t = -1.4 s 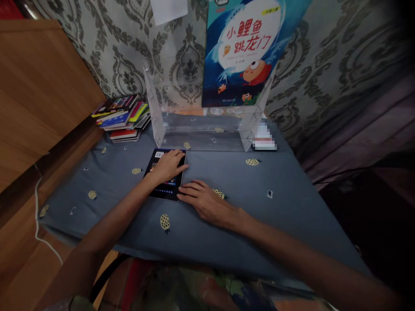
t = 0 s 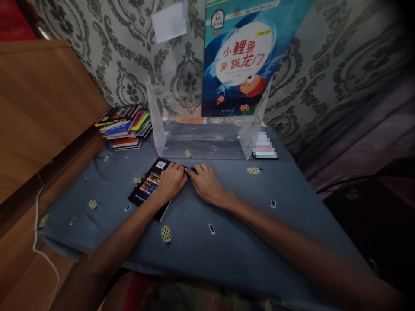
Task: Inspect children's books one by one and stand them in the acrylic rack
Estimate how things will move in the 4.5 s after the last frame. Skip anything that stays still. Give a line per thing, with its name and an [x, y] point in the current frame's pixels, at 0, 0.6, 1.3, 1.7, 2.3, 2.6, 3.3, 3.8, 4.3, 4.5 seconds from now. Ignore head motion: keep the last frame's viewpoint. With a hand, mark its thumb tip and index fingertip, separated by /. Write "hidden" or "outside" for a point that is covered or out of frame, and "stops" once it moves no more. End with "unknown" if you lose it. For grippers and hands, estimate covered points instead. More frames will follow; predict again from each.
dark blue book with black back cover: [158, 185] [163, 180] [166, 187] [183, 189] stops
left hand: [184, 173]/[184, 174] [154, 189]/[155, 177] [161, 194]/[161, 181] [169, 185]/[172, 177] [188, 170]/[191, 166] [198, 169]/[205, 165] [197, 171]/[207, 171] [196, 183]/[207, 180] [191, 213]/[207, 214] [194, 228]/[206, 223]
right hand: [192, 177]/[184, 170] [184, 169]/[182, 162] [182, 185]/[179, 178] [204, 192]/[198, 182] stops

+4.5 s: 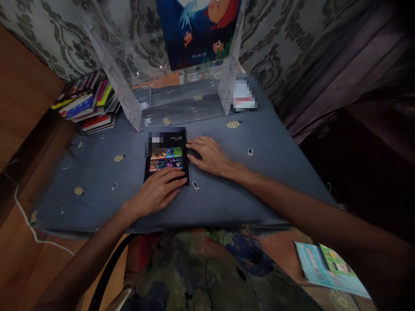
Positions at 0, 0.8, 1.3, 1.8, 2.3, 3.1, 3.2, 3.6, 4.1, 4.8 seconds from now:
dark blue book with black back cover: [167, 156] [167, 158] [166, 156] [167, 159] [159, 153] [156, 151] [155, 150] stops
left hand: [179, 188]/[190, 182] [181, 185]/[184, 178] [154, 185]/[157, 182] [155, 185]/[156, 177] [155, 153]/[149, 140] [157, 147]/[148, 145] [156, 145]/[148, 142] [155, 143]/[155, 137] [169, 139]/[181, 134] [170, 166]/[174, 157]
right hand: [188, 155]/[182, 148] [185, 172]/[181, 157] [140, 175]/[136, 168] [180, 139]/[177, 131] [182, 179]/[176, 165] [181, 169]/[175, 160] [180, 168]/[172, 158] [179, 163]/[171, 154] [180, 164]/[174, 155] [182, 158]/[175, 153]

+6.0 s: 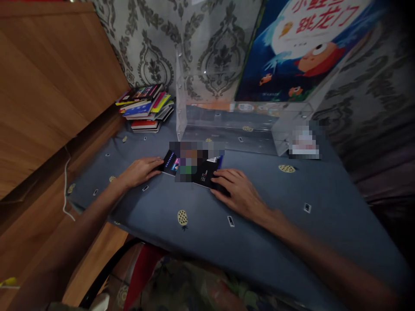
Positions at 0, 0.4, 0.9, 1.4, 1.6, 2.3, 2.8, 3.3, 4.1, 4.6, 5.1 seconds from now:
dark blue book with black back cover: [193, 168] [191, 165] [190, 165] [189, 165] [190, 173] [205, 158] [223, 149] [223, 149] [227, 149] [259, 95] [293, 60]
left hand: [161, 172]/[165, 163] [158, 171]/[165, 167] [162, 170]/[165, 168] [176, 152]/[177, 147] [173, 156]/[172, 151] [179, 146]/[182, 142] [219, 158]/[212, 145] [218, 160]/[209, 145] [218, 160]/[210, 145] [235, 118]/[232, 109] [249, 90]/[252, 76]
right hand: [211, 188]/[209, 182] [197, 188]/[196, 172] [183, 186]/[186, 168] [184, 190]/[187, 169] [187, 203]/[189, 175] [225, 174]/[213, 161] [244, 157]/[233, 157] [242, 158]/[232, 150] [245, 166]/[240, 154] [288, 128]/[277, 124] [321, 90]/[312, 88]

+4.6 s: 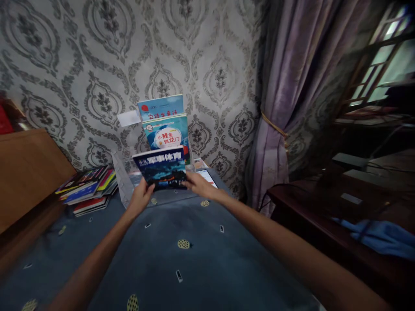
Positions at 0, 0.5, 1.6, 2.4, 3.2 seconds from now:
dark blue book with black back cover: [163, 169] [172, 152] [176, 162] stops
left hand: [155, 184]/[154, 178] [160, 166]/[159, 159] [161, 167]/[162, 169] [162, 166]/[152, 155] [163, 167]/[155, 155]
right hand: [183, 183]/[178, 182] [189, 162]/[186, 161] [193, 157]/[190, 148] [189, 151]/[186, 143] [190, 150]/[184, 146]

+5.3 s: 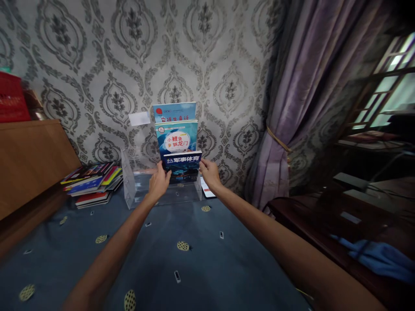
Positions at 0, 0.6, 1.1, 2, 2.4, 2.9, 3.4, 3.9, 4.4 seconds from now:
black book with pink trim: [88, 173] [88, 173] [88, 173] [88, 173] [87, 171] [92, 189] [117, 253] [136, 244] [139, 243]
left hand: [169, 171]/[162, 161] [169, 173]/[164, 164] [212, 229]/[223, 214] [102, 177]/[96, 172] [108, 174]/[104, 171] [85, 206]/[87, 196] [97, 302]/[110, 268] [105, 290]/[132, 255] [123, 226]/[132, 213]
right hand: [199, 162]/[193, 158] [198, 164]/[193, 161] [151, 228]/[146, 227] [138, 239]/[132, 238] [136, 237]/[129, 240] [137, 236]/[131, 238] [136, 237]/[130, 236] [154, 243]/[147, 245] [123, 239]/[122, 231]

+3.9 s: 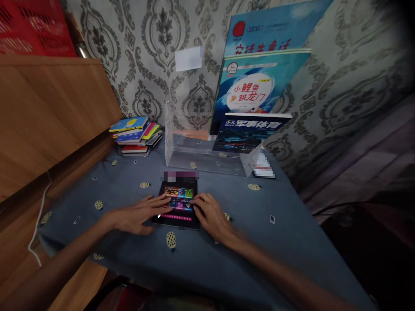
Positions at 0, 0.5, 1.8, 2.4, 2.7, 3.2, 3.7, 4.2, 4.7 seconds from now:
left hand: [152, 227]/[174, 209] [163, 181]/[171, 172] [183, 188]/[199, 186] [185, 205]/[199, 205] [184, 221]/[203, 223] [180, 209]/[195, 211] [170, 186]/[175, 179] stops
right hand: [195, 205]/[187, 204] [165, 193]/[163, 185] [198, 175]/[191, 169] [198, 177]/[190, 170] [197, 178]/[189, 171] [193, 184]/[187, 175] [195, 217]/[185, 204] [187, 229]/[176, 223] [188, 191]/[185, 181]

